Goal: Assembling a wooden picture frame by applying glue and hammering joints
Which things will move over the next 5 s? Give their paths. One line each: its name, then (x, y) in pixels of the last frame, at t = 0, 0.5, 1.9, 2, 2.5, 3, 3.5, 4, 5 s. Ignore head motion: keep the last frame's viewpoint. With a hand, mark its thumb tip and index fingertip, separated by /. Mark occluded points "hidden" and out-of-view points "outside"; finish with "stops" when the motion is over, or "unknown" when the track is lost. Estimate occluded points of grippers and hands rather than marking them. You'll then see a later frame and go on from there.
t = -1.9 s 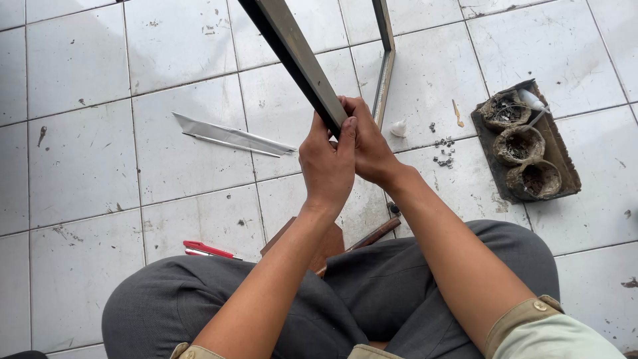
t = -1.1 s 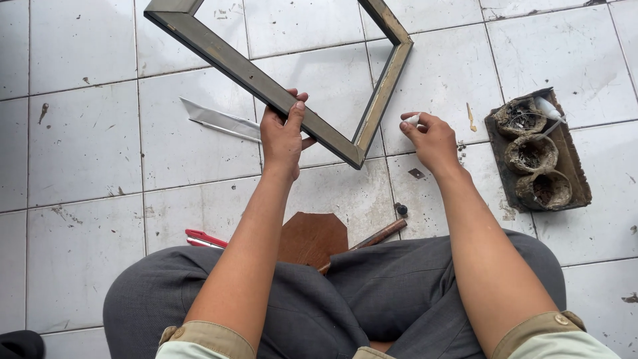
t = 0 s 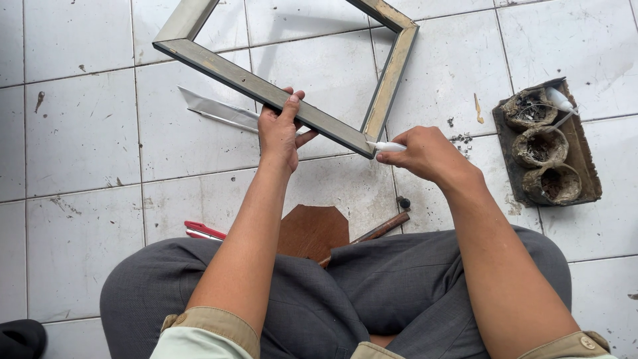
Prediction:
wooden picture frame: (289, 42) (289, 42) (296, 52) (296, 54) (291, 55) (290, 60) stops
small white glue bottle: (390, 147) (391, 146) (425, 103) (433, 96) (420, 115) stops
left hand: (296, 96)/(290, 92) (295, 96)/(290, 92) (291, 100)/(288, 97) (289, 100)/(287, 98) (285, 101)/(283, 100) (279, 112)/(268, 112) (276, 112)/(263, 112) stops
right hand: (378, 161)/(389, 159) (377, 160)/(388, 155) (422, 90)/(416, 97) (427, 102)/(428, 95) (424, 99)/(432, 98) (393, 110)/(391, 135) (456, 78)/(449, 59) (370, 114)/(356, 105) (362, 137)/(358, 135)

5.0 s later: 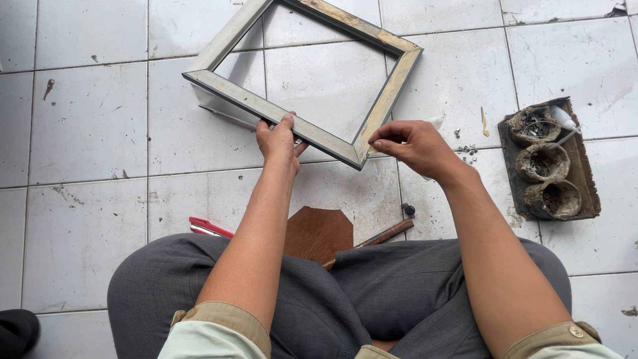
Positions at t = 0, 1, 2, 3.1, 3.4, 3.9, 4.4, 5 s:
wooden picture frame: (306, 65) (304, 66) (306, 66) (286, 32) (331, 52) (426, 46) (358, 58) (336, 67)
left hand: (290, 117)/(274, 115) (289, 113)/(273, 113) (289, 118)/(274, 117) (284, 67)/(266, 57) (361, 70)/(323, 32) (295, 78)/(275, 84) (286, 121)/(289, 123) (293, 126)/(292, 133)
right hand: (374, 143)/(370, 140) (360, 149)/(356, 151) (357, 161)/(357, 161) (397, 122)/(383, 122) (363, 120)/(369, 102) (416, 103)/(390, 101) (394, 107)/(374, 106) (390, 136)/(393, 125)

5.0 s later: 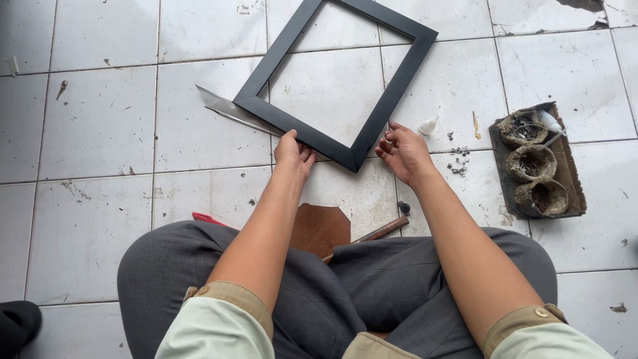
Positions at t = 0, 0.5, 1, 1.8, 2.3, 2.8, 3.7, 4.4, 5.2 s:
wooden picture frame: (337, 72) (308, 127) (308, 127) (308, 127) (308, 127) (308, 127) (308, 127) (307, 98) (295, 46)
brown octagonal board: (320, 229) (320, 229) (320, 229) (320, 229) (320, 229) (320, 229) (310, 225) (330, 208) (306, 243)
wooden-handled hammer: (376, 234) (376, 234) (376, 234) (376, 234) (376, 234) (376, 234) (397, 234) (356, 242) (356, 242)
left hand: (295, 126)/(295, 134) (244, 118)/(251, 103) (235, 189)/(240, 181) (258, 169)/(260, 163) (274, 174)/(274, 167) (276, 177)/(276, 170) (286, 175)/(286, 168) (344, 243)/(334, 200) (292, 127)/(347, 132)
right hand: (387, 137)/(390, 127) (418, 148)/(422, 144) (422, 172)/(439, 162) (430, 169)/(426, 172) (420, 167)/(418, 168) (410, 173)/(412, 181) (318, 246)/(324, 208) (340, 167)/(342, 160) (302, 95)/(323, 63)

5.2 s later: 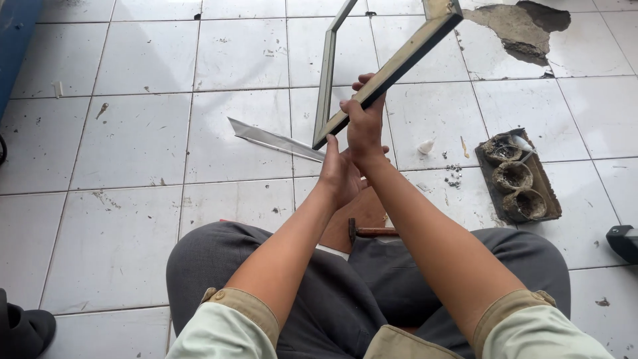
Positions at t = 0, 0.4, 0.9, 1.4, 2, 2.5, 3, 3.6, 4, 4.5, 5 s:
wooden picture frame: (379, 50) (348, 81) (341, 101) (342, 102) (337, 105) (337, 107) (335, 100) (331, 95) (333, 96) (342, 106) (340, 106)
brown octagonal board: (357, 214) (357, 214) (357, 214) (357, 214) (352, 203) (353, 201) (351, 201) (363, 196) stops
wooden-handled hammer: (377, 231) (377, 231) (377, 231) (377, 231) (410, 227) (362, 223) (374, 224) stops
left hand: (332, 130)/(374, 138) (299, 129)/(312, 128) (268, 118)/(291, 125) (348, 152)/(340, 156) (335, 161)/(319, 165) (332, 162)/(313, 170) (317, 147)/(312, 156) (309, 135)/(314, 147) (314, 134)/(318, 148) (333, 154)/(327, 166) (346, 170)/(327, 163)
right hand: (346, 103)/(364, 78) (339, 135)/(346, 125) (398, 165)/(393, 162) (383, 160)/(372, 170) (357, 207)/(365, 192) (364, 207)/(361, 194) (361, 177)/(360, 175) (394, 167)/(382, 161) (377, 169)/(357, 174) (391, 176)/(389, 173) (380, 177)/(380, 174)

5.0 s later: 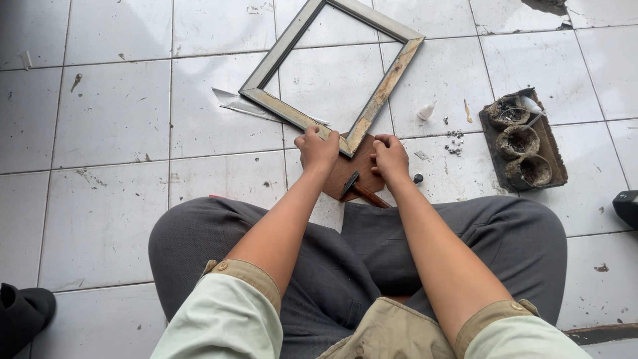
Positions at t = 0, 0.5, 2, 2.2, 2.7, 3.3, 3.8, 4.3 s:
wooden-handled hammer: (368, 194) (368, 194) (368, 194) (368, 194) (368, 194) (368, 194) (363, 180) (385, 132)
left hand: (338, 138)/(319, 131) (363, 152)/(360, 133) (354, 192)/(356, 163) (356, 192)/(356, 163) (356, 192)/(356, 164) (358, 182)/(355, 160) (330, 173)/(327, 163) (338, 178)/(344, 150)
right hand: (375, 144)/(376, 141) (484, 118)/(483, 121) (357, 134)/(355, 130) (350, 135)/(347, 132) (351, 137)/(349, 133) (369, 124)/(368, 122) (363, 192)/(367, 186) (380, 139)/(383, 127)

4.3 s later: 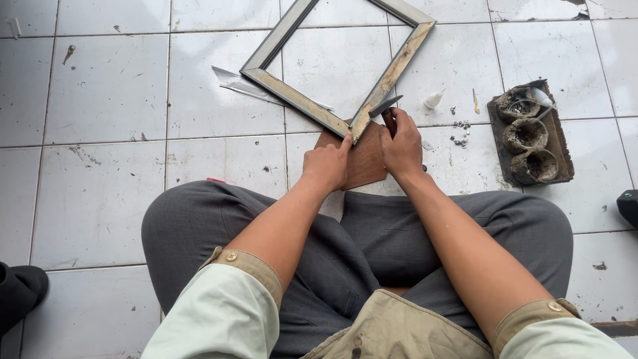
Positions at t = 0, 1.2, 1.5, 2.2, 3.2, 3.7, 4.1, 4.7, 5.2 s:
wooden-handled hammer: (390, 121) (364, 112) (388, 114) (407, 164) stops
small metal nail: (351, 127) (351, 127) (351, 127) hidden (359, 115) (362, 94) (353, 111) (351, 119) (350, 118)
left hand: (339, 167)/(346, 138) (340, 165)/(351, 136) (351, 165)/(352, 138) (348, 162)/(350, 142) (358, 160)/(354, 135) (353, 159)/(353, 135) stops
right hand: (385, 127)/(389, 115) (365, 128)/(363, 107) (389, 129)/(392, 106) (346, 123)/(347, 121) (363, 114)/(362, 108) (367, 85)/(366, 90) (355, 112)/(356, 107) (357, 126)/(348, 103) (353, 126)/(348, 106)

